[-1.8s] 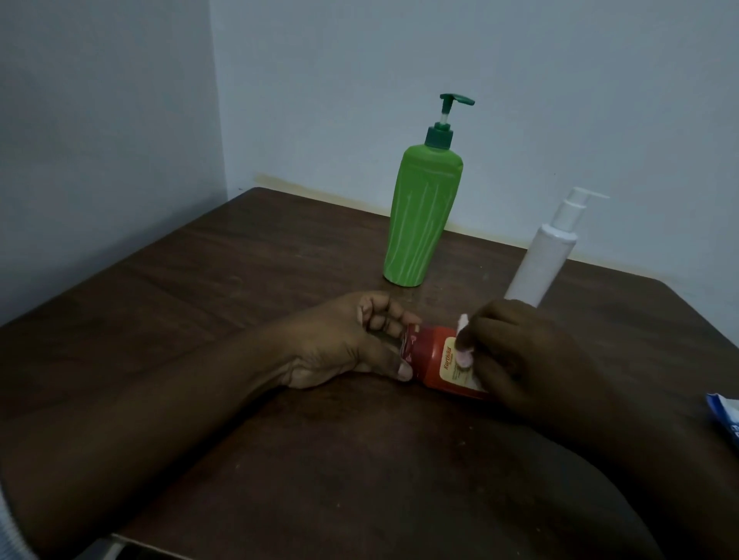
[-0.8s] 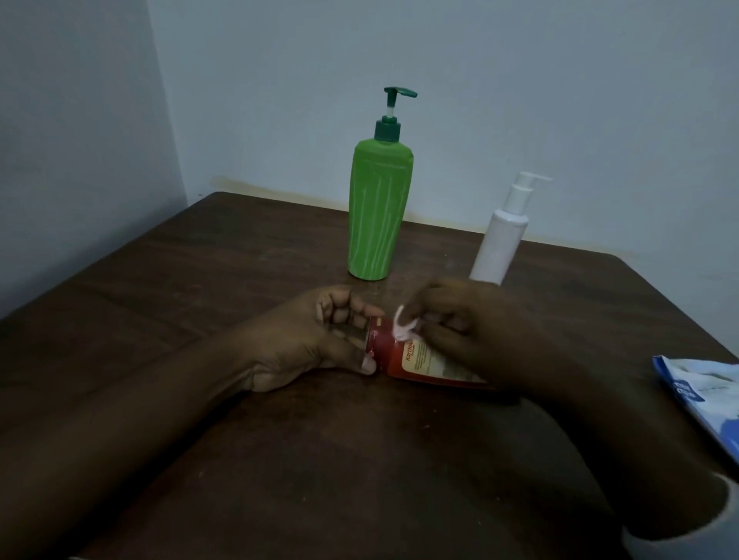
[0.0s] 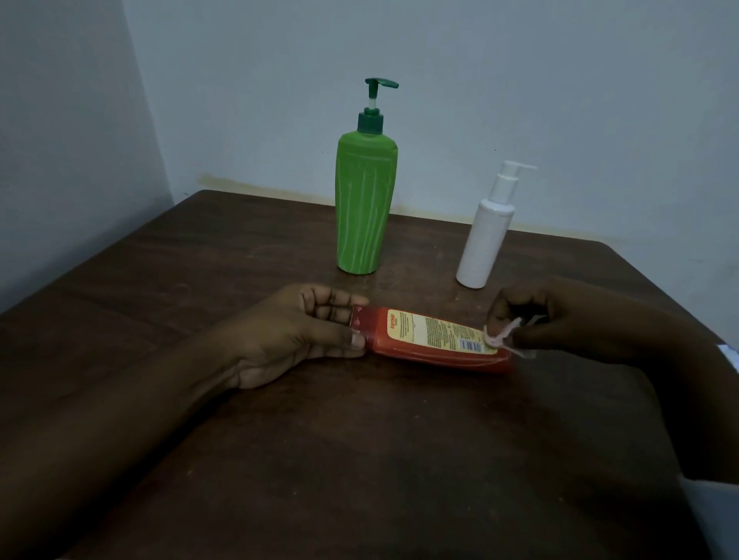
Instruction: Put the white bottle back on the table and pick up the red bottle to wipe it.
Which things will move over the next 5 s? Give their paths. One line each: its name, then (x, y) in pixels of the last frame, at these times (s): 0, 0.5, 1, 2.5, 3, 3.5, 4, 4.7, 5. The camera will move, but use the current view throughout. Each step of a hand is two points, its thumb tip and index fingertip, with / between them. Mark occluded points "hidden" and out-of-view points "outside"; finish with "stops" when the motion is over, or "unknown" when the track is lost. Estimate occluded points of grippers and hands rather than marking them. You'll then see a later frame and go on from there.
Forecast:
red bottle with yellow label: (432, 337) (430, 336) (428, 340) (404, 352) (397, 347) (434, 340) (437, 341) (441, 349) (423, 355)
white wet wipe: (503, 337) (474, 360) (464, 359) (381, 317) (377, 315) (362, 329) (362, 342) (489, 330) (385, 314)
left hand: (354, 348)/(369, 310) (362, 337)/(372, 317) (361, 343)/(372, 319) (352, 371)/(372, 317) (351, 363)/(377, 314) stops
right hand: (507, 340)/(490, 335) (475, 363)/(469, 362) (466, 370)/(462, 369) (393, 318)/(386, 309) (392, 330)/(380, 315) (378, 351)/(361, 345) (379, 363)/(363, 363) (486, 332)/(480, 332) (385, 317)/(384, 316)

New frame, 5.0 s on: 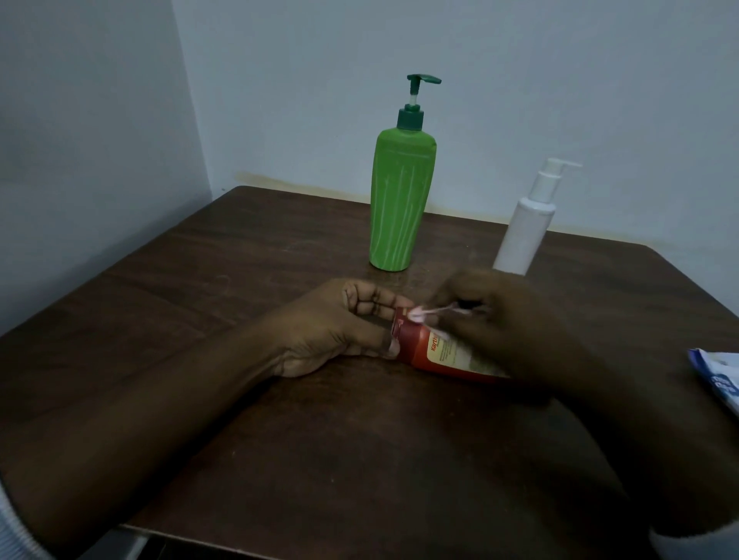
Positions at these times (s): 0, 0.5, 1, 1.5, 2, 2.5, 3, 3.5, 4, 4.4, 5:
red bottle with yellow label: (462, 356) (480, 352) (473, 362) (482, 349) (457, 338) (472, 337) (463, 333) (471, 336) (465, 336) (465, 337) (440, 335)
white wet wipe: (425, 313) (543, 340) (421, 319) (551, 347) (482, 351) (536, 345) (439, 322) (532, 330) (537, 335) (535, 333) (455, 338)
left hand: (388, 357)/(410, 316) (390, 359)/(410, 313) (394, 358)/(414, 318) (395, 361)/(417, 310) (408, 336)/(417, 322) (413, 323)/(414, 328) (411, 312)/(407, 333) (408, 296)/(408, 322) (403, 293)/(407, 325) (393, 306)/(409, 306) (389, 343)/(408, 307)
right hand: (426, 316)/(424, 315) (544, 341)/(531, 333) (435, 317)/(419, 309) (554, 354)/(541, 346) (479, 356)/(469, 348) (545, 357)/(537, 348) (445, 328)/(436, 317) (529, 331)/(528, 326) (545, 341)/(532, 326) (544, 345)/(532, 333) (464, 351)/(446, 343)

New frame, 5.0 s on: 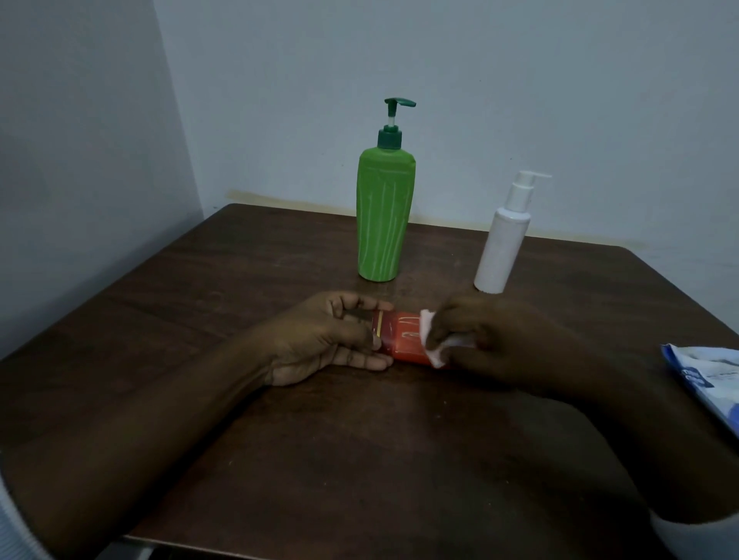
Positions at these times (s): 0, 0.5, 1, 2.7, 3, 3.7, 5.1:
red bottle with yellow label: (423, 339) (383, 335) (410, 348) (458, 351) (460, 350) (456, 347) (376, 337)
white wet wipe: (435, 342) (390, 338) (381, 310) (452, 329) (472, 334) (518, 346) (391, 335)
left hand: (374, 349)/(392, 314) (369, 350)/(398, 319) (370, 354)/(396, 318) (382, 360)/(395, 321) (383, 359)/(397, 320) (385, 348)/(391, 324) (388, 319)/(393, 337)
right hand: (444, 353)/(427, 346) (406, 359)/(390, 352) (388, 318)/(380, 313) (446, 325)/(440, 320) unknown

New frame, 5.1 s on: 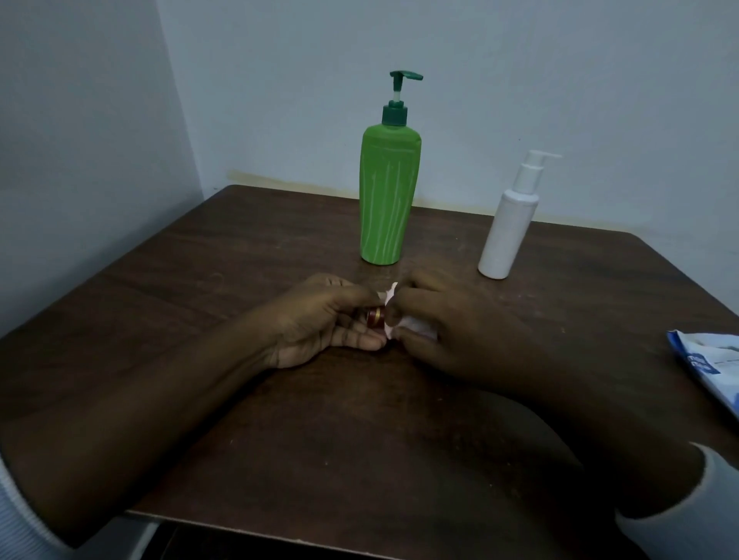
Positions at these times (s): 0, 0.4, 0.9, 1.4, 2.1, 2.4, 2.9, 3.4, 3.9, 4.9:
red bottle with yellow label: (379, 318) (440, 320) (388, 311) (447, 326) (421, 328) (383, 310) (414, 316) (447, 322) (448, 326) (424, 335)
white wet wipe: (394, 315) (500, 325) (403, 308) (476, 317) (393, 295) (393, 310) (384, 306) (482, 314) (417, 293) (414, 305)
left hand: (390, 299)/(396, 318) (382, 295)/(380, 312) (384, 292)/(384, 311) (382, 308)/(393, 295) (376, 347)/(394, 304) (378, 344)/(399, 302) (387, 350)/(400, 313) (380, 342)/(391, 287) (383, 343)/(395, 286) (372, 261)/(373, 301)
right hand: (395, 333)/(389, 322) (511, 341)/(501, 324) (403, 325)/(401, 316) (485, 321)/(479, 316) (395, 288)/(390, 287) (404, 332)/(398, 331) (395, 326)/(384, 325) (474, 313)/(473, 305) (417, 295)/(410, 281) (410, 316)/(407, 296)

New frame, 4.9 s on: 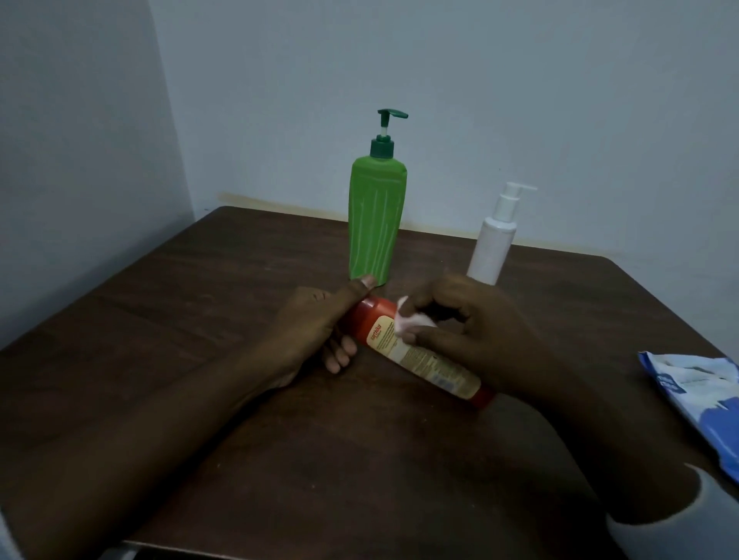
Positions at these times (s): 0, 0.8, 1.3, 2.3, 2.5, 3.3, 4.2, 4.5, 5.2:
red bottle with yellow label: (418, 351) (414, 316) (443, 285) (439, 298) (439, 292) (442, 298) (451, 293) (439, 301) (413, 302)
white wet wipe: (410, 321) (443, 322) (476, 209) (427, 204) (465, 217) (457, 211) (470, 214) (434, 213) (497, 235)
left hand: (368, 279)/(368, 318) (399, 278)/(389, 249) (468, 276)/(458, 251) (462, 265)/(459, 230) (457, 273)/(455, 244) (457, 287)/(452, 257) (474, 289)/(462, 254) (454, 305)/(454, 261) (433, 273)/(431, 280)
right hand: (406, 332)/(402, 313) (441, 320)/(438, 302) (491, 230)/(487, 207) (449, 238)/(429, 209) (480, 236)/(464, 202) (476, 239)/(460, 209) (484, 229)/(473, 204) (452, 245)/(437, 215) (518, 218)/(505, 204)

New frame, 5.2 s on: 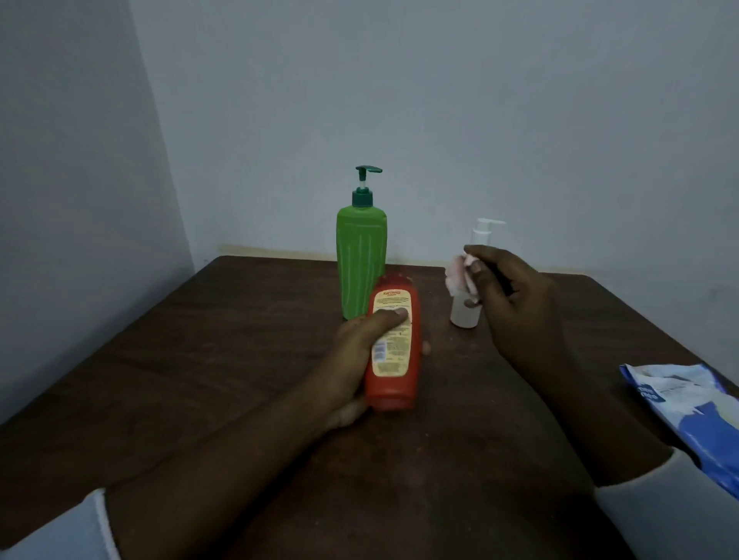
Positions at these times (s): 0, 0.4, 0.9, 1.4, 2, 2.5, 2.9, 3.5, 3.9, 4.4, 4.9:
red bottle with yellow label: (394, 342) (380, 341) (369, 331) (359, 334) (350, 336) (353, 335) (365, 342) (372, 329) (396, 350) (404, 353) (393, 342)
white wet wipe: (461, 277) (401, 301) (379, 319) (372, 312) (360, 326) (364, 320) (366, 333) (374, 355) (405, 299) (420, 288) (371, 319)
left hand: (407, 316)/(410, 320) (382, 322)/(398, 332) (373, 316)/(389, 322) (369, 315)/(387, 321) (367, 321)/(379, 324) (362, 314)/(384, 324) (373, 315)/(386, 325) (342, 278)/(399, 311) (368, 287)/(426, 326) (358, 286)/(434, 324) (339, 275)/(418, 314)
right hand: (477, 262)/(465, 250) (422, 308)/(406, 286) (392, 331)/(383, 320) (374, 346)/(364, 331) (370, 349)/(361, 337) (379, 343)/(369, 327) (391, 341)/(375, 330) (387, 358)/(367, 337) (419, 319)/(410, 299) (430, 308)/(422, 289) (393, 346)/(378, 324)

